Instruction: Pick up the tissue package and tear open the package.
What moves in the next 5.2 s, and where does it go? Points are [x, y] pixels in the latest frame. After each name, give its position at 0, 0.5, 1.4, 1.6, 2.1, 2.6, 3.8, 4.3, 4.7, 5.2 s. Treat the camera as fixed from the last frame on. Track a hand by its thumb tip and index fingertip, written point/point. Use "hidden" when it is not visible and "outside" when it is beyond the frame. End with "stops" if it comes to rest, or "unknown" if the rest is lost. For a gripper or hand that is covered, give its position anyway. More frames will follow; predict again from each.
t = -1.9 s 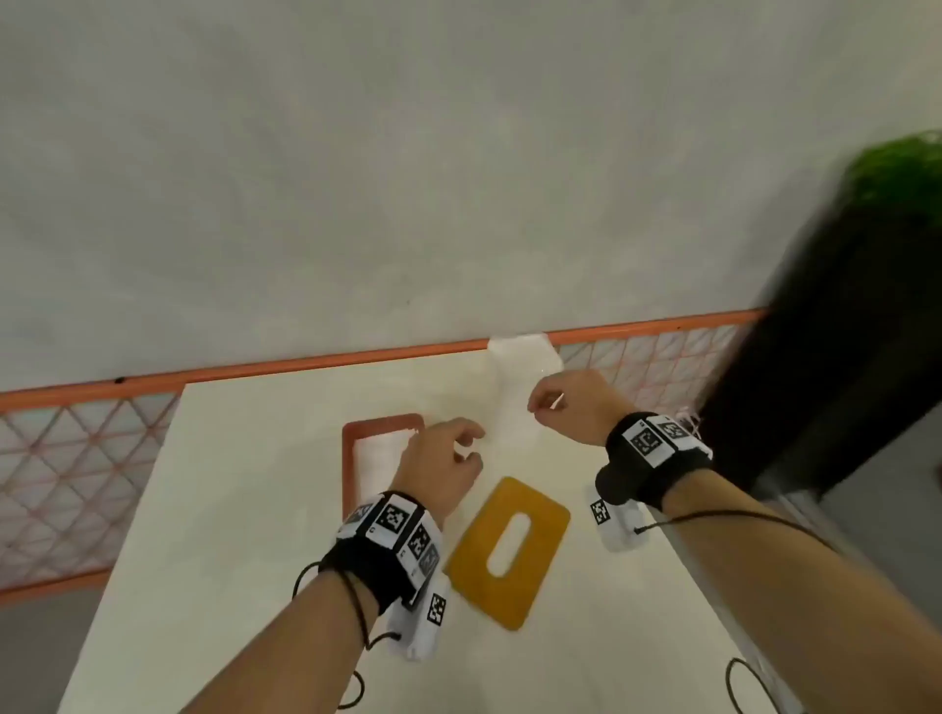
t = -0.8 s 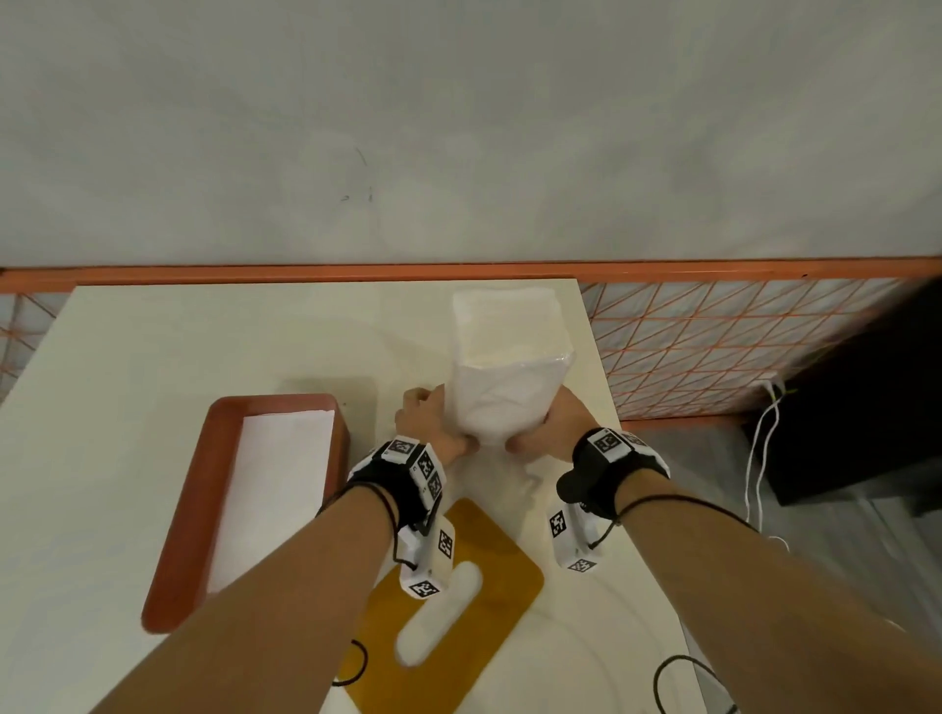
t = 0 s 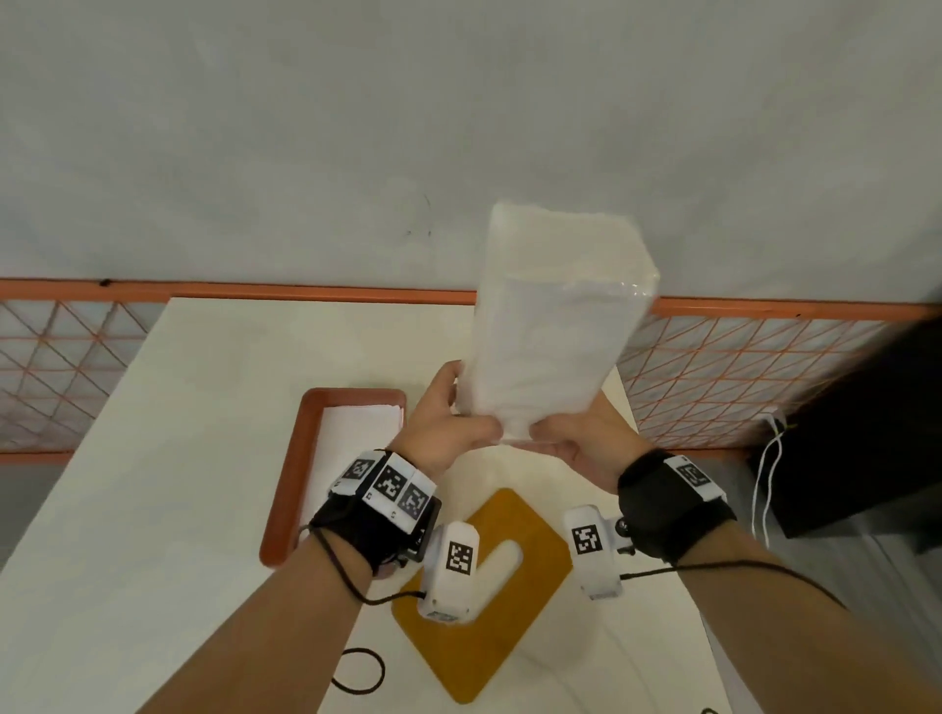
clear plastic tissue package: [553, 324] [165, 373] outside outside outside outside outside outside outside outside
left hand: [501, 435]/[491, 376] [133, 577]/[4, 402] outside outside outside outside outside outside outside outside
right hand: [527, 436]/[513, 371] [194, 523]/[181, 478] outside/[10, 669] outside/[25, 636] outside outside/[14, 520] [8, 633]/outside outside [2, 641]/outside outside

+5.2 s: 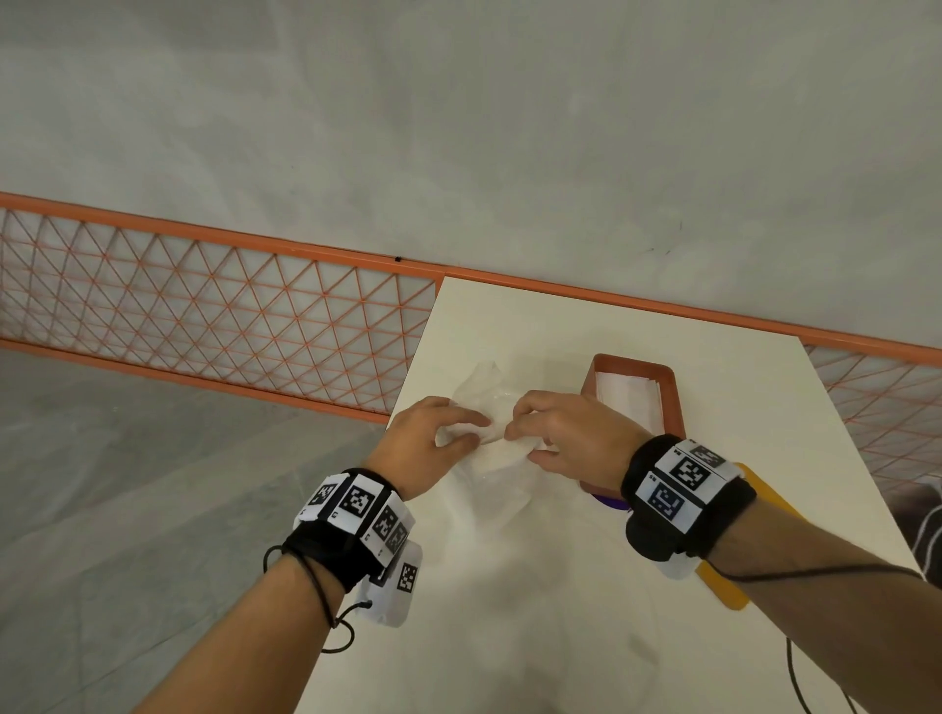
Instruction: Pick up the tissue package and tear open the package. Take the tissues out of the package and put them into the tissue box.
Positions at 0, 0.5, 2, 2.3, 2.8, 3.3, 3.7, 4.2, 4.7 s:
clear plastic tissue package: [487, 465] [489, 470] [498, 472] [497, 490] [501, 499] [510, 458] [524, 433] [525, 430] [520, 425]
stack of white tissues: hidden hidden [504, 392] [508, 392] [523, 366] [620, 310] [664, 387] [641, 397] [630, 409]
left hand: [477, 437]/[493, 422] [461, 429]/[486, 436] [501, 444]/[495, 415] [499, 449]/[495, 422] [497, 463]/[494, 421] [508, 479]/[498, 408] [513, 441]/[498, 386] [511, 446]/[512, 395] [513, 441]/[514, 391]
right hand: [528, 449]/[501, 433] [526, 456]/[498, 430] [528, 448]/[519, 410] [527, 438]/[515, 401] [538, 401]/[529, 369] [631, 327]/[626, 301] [670, 384]/[681, 371] [646, 393]/[649, 377] [635, 401]/[655, 389]

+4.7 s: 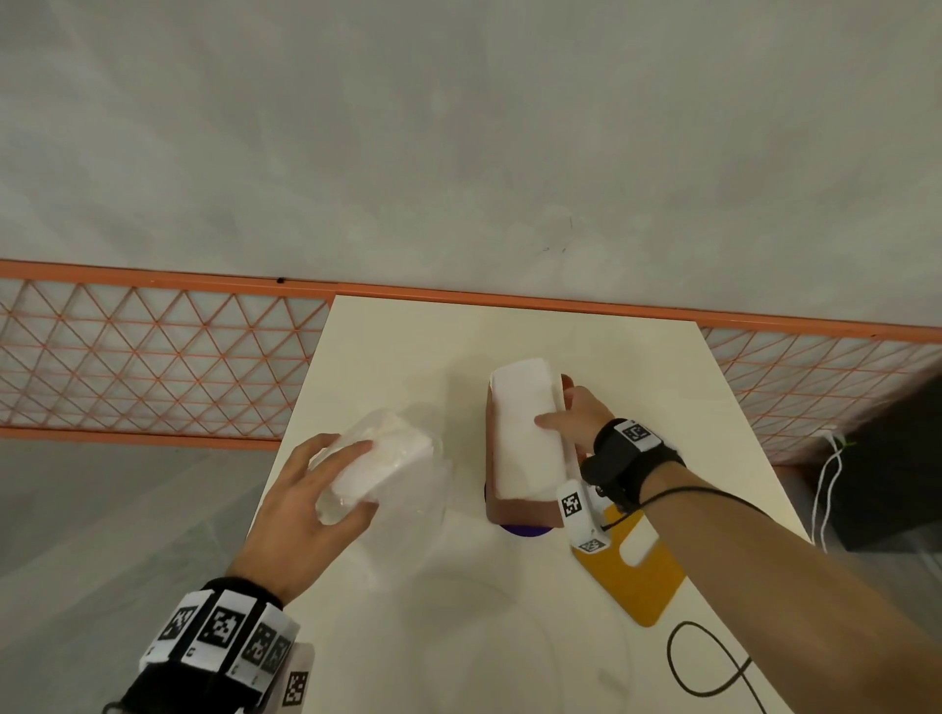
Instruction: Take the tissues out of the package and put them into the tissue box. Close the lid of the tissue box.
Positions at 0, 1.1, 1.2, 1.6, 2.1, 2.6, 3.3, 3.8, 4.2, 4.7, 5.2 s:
clear plastic tissue package: [386, 486] [386, 480] [384, 479] [376, 476] [370, 503] [363, 504] [367, 511] [372, 527] [387, 548] [381, 518] [381, 518]
left hand: [378, 506]/[375, 448] [377, 515]/[367, 447] [376, 513]/[366, 446] [374, 515]/[359, 448] [285, 512]/[326, 467] [308, 523]/[291, 506] [359, 501]/[369, 479] [347, 455]/[335, 405] [367, 455]/[367, 465] [369, 426]/[374, 414] [613, 518]/[623, 509]
right hand: [531, 421]/[554, 402] [507, 435]/[513, 385] [508, 434]/[521, 391] [503, 429]/[501, 385] [406, 495]/[394, 451] [380, 460]/[407, 432] [369, 447]/[385, 421] [392, 456]/[388, 424] [394, 465]/[400, 443] [412, 419]/[405, 404] [665, 464]/[651, 452]

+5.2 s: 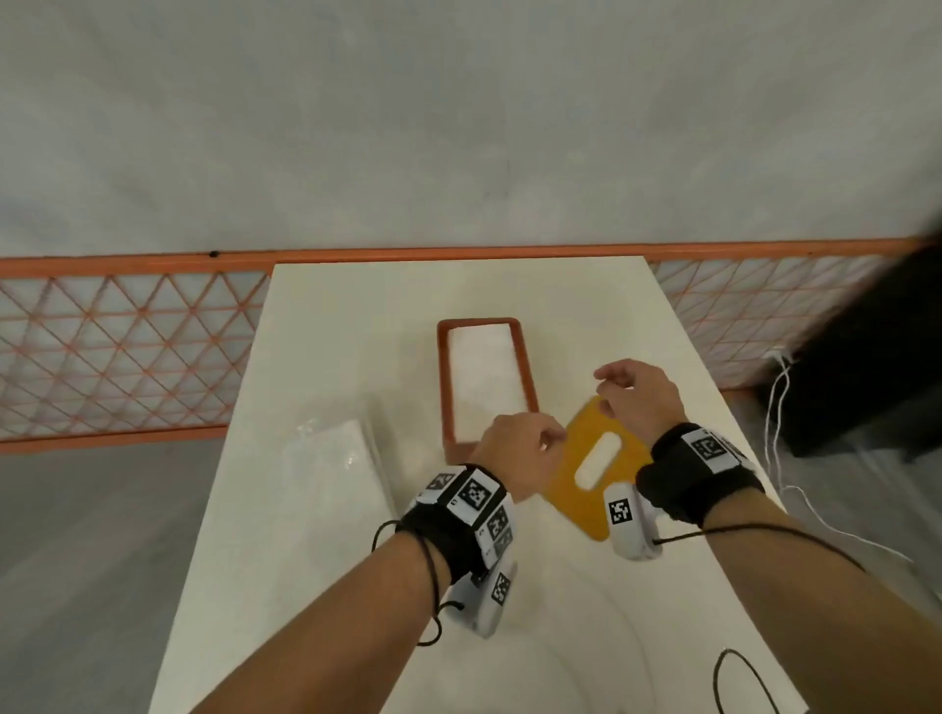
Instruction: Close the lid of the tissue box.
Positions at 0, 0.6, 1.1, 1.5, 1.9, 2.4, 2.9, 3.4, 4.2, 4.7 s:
yellow slotted tissue box lid: [598, 462] [611, 464] [643, 441] [534, 361] [488, 367] [489, 372] stops
left hand: [556, 442]/[567, 434] [581, 486]/[563, 454] [609, 448]/[602, 441] [490, 377]/[484, 368] [454, 391]/[443, 370] [452, 398]/[439, 373] [451, 398]/[438, 377] [456, 404]/[440, 381] [473, 430]/[436, 371] [473, 407]/[440, 350]
right hand: [607, 389]/[594, 379] [629, 464]/[654, 477] [677, 450]/[675, 438] [581, 373]/[573, 343] [530, 377]/[529, 356] [526, 379]/[530, 358] [524, 381]/[529, 362] [521, 378]/[530, 361] [501, 427]/[523, 387] [503, 386]/[512, 333]

